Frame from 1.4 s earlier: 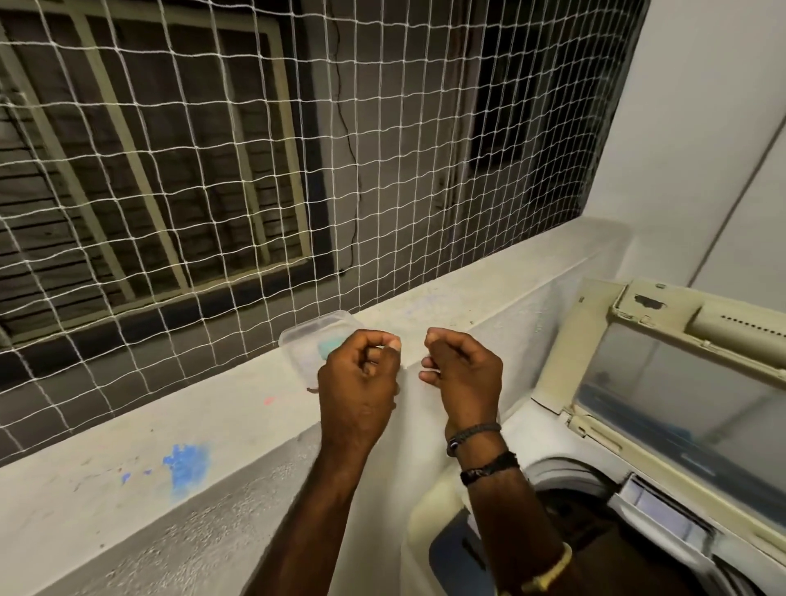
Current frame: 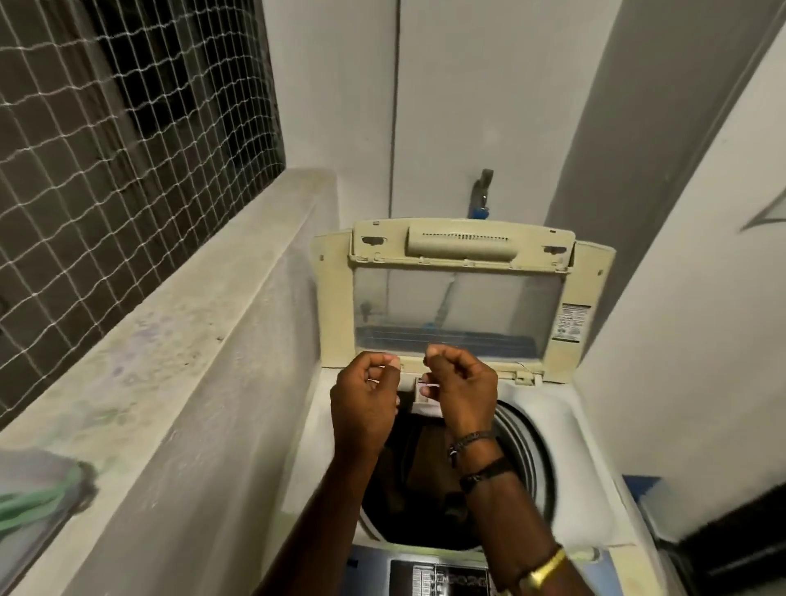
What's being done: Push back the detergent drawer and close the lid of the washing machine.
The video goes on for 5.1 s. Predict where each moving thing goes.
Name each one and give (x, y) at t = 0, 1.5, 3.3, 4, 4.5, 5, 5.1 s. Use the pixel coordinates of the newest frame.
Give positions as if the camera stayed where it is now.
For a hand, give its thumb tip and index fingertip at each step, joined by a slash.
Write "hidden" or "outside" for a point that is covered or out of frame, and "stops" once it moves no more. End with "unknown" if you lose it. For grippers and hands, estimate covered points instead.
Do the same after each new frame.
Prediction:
white detergent drawer: (426, 396) (443, 393) (442, 388) (442, 387) stops
left hand: (392, 359)/(392, 360) (427, 384)/(410, 385) (420, 396)/(421, 399) (419, 388)/(418, 393) (418, 393)/(420, 398) (423, 387)/(422, 393) (425, 388)/(431, 393)
right hand: (429, 351)/(429, 352) (460, 401)/(461, 403) (463, 394)/(468, 398) stops

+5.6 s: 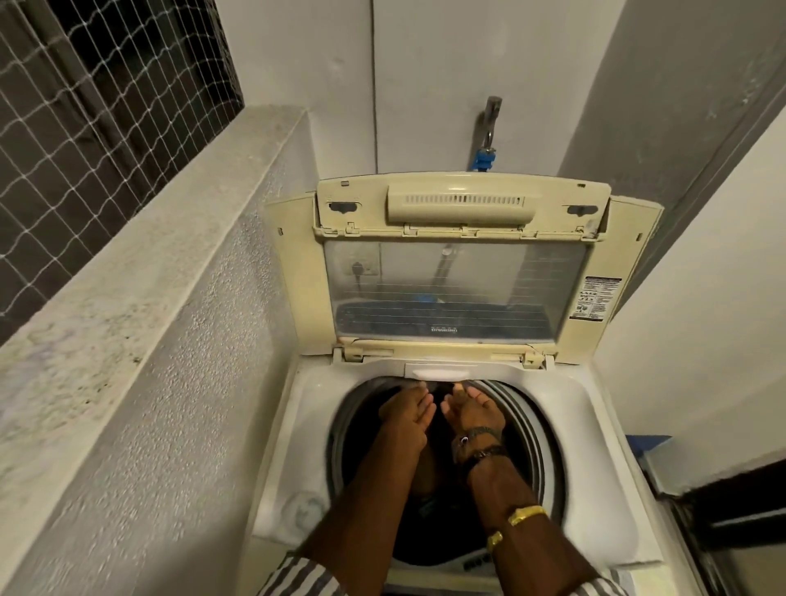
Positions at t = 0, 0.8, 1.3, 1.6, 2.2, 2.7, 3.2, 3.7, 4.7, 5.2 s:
folding washing machine lid with window: (452, 274) (452, 274) (452, 274) (452, 274) (452, 274) (451, 273) (451, 274) (454, 281) (460, 309) (462, 331)
left hand: (429, 389)/(430, 389) (426, 394)/(418, 369) (439, 373)/(408, 314) (446, 337)/(407, 274) (462, 234)/(418, 169) (456, 210)/(419, 162) (458, 211)/(420, 172) (463, 231)/(418, 186) (456, 297)/(416, 250) (438, 349)/(377, 339)
right hand: (451, 390)/(460, 388) (443, 390)/(456, 361) (443, 370)/(472, 319) (446, 330)/(484, 277) (460, 231)/(500, 178) (479, 204)/(499, 171) (491, 204)/(505, 175) (505, 227)/(513, 195) (510, 306)/(533, 262) (510, 356)/(583, 331)

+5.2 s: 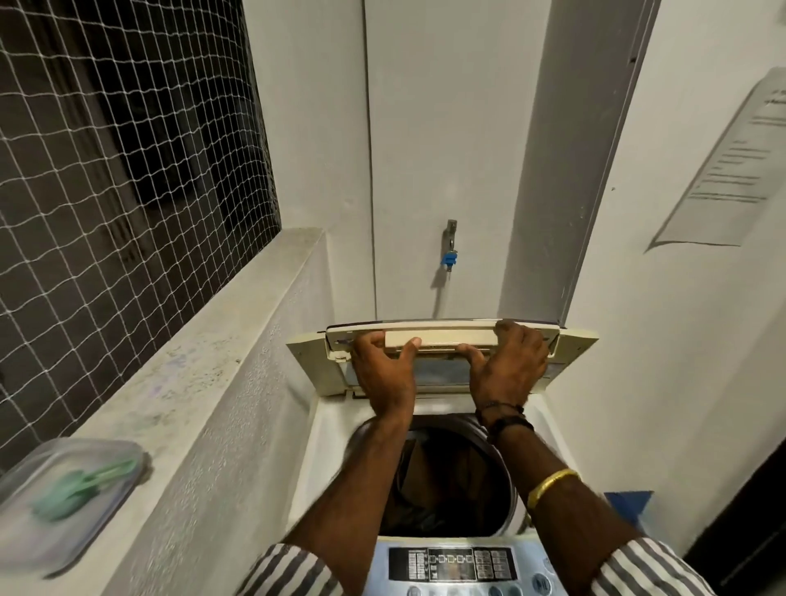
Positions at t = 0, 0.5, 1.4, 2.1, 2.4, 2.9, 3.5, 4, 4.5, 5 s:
folding washing machine lid with window: (440, 358) (442, 365) (444, 393) (441, 416) (439, 418) (438, 423) (440, 433) (440, 439) stops
left hand: (419, 339)/(385, 337) (410, 350)/(410, 363) (412, 409)/(414, 413) (416, 479)/(405, 479) (416, 497)/(421, 491) (408, 507)/(398, 498) (408, 477)/(406, 472) (436, 512)/(434, 525) (433, 518)/(430, 523) (435, 521)/(431, 528)
right hand: (462, 345)/(499, 327) (459, 358)/(506, 344) (495, 425)/(515, 413) (472, 456)/(468, 440) (434, 458)/(439, 470) (432, 462)/(441, 484) (432, 484)/(441, 502) (433, 505)/(439, 517) (434, 522)/(437, 522) (438, 520)/(437, 523)

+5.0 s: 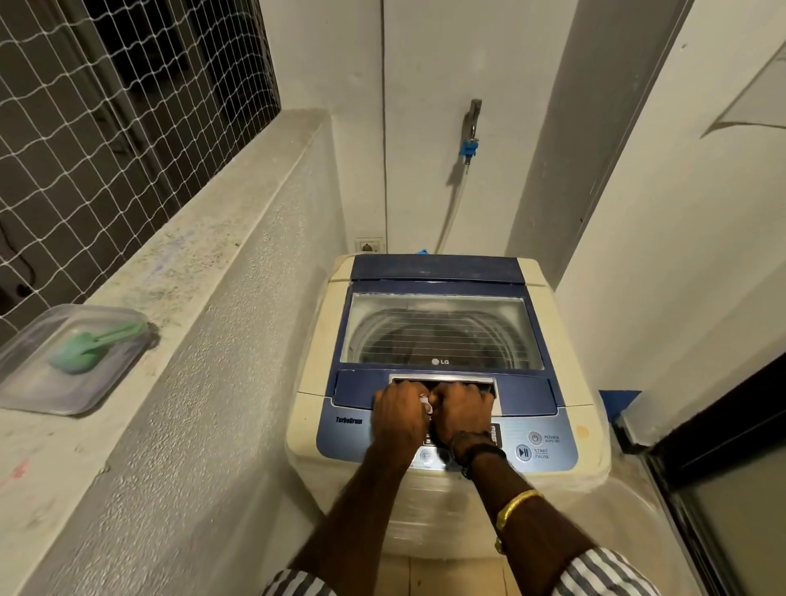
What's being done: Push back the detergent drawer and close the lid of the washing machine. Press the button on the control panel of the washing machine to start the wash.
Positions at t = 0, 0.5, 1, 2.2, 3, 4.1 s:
left hand: (432, 400)/(428, 406) (431, 393)/(426, 402) (430, 393)/(425, 402) (490, 454)/(474, 421) (503, 493)/(475, 439) (416, 459)/(377, 425)
right hand: (435, 399)/(434, 402) (436, 396)/(433, 399) (436, 397)/(432, 399) (496, 456)/(511, 449) (502, 464)/(539, 439) (462, 472)/(493, 439)

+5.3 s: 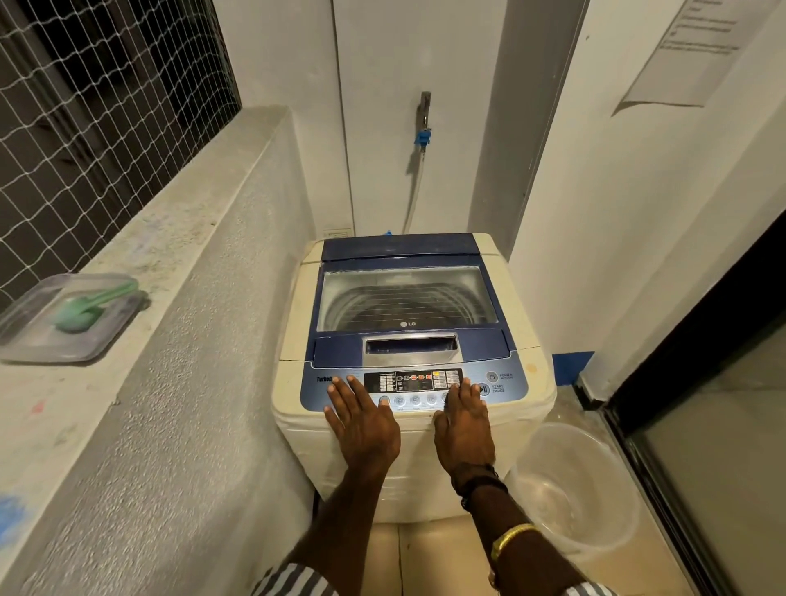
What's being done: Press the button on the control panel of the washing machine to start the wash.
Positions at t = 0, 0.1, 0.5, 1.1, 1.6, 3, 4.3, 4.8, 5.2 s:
left hand: (386, 402)/(352, 382) (386, 403)/(353, 384) (385, 399)/(355, 385) (398, 397)/(355, 374) (399, 398)/(355, 374) (413, 401)/(354, 373) (413, 400)/(354, 372) (416, 396)/(356, 370) (415, 391)/(386, 375)
right hand: (443, 410)/(456, 386) (442, 412)/(457, 389) (441, 416)/(456, 389) (443, 414)/(457, 384) (443, 416)/(457, 387) (451, 429)/(478, 396) (444, 417)/(468, 388) (431, 393)/(446, 365) (429, 389)/(438, 359)

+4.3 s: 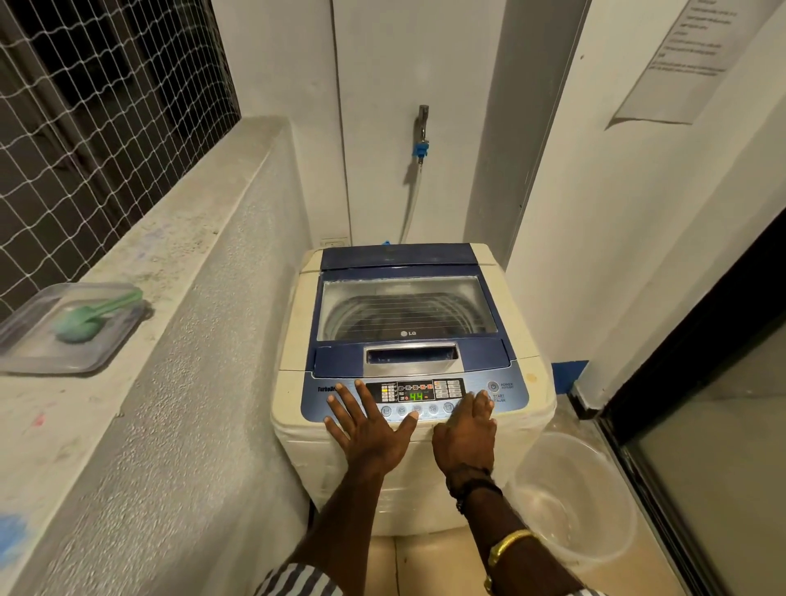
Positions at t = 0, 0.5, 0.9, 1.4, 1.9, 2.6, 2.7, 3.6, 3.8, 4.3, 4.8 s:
left hand: (416, 410)/(356, 382) (420, 407)/(358, 380) (417, 402)/(387, 385) (416, 405)/(383, 373) stops
right hand: (447, 428)/(470, 398) (433, 403)/(448, 375) (431, 399)/(440, 369) (427, 399)/(436, 373) (426, 399)/(436, 374) (427, 397)/(436, 375) (428, 396)/(436, 377) (426, 398)/(437, 375) (428, 401)/(438, 374) (428, 400)/(444, 372) (426, 400)/(446, 373)

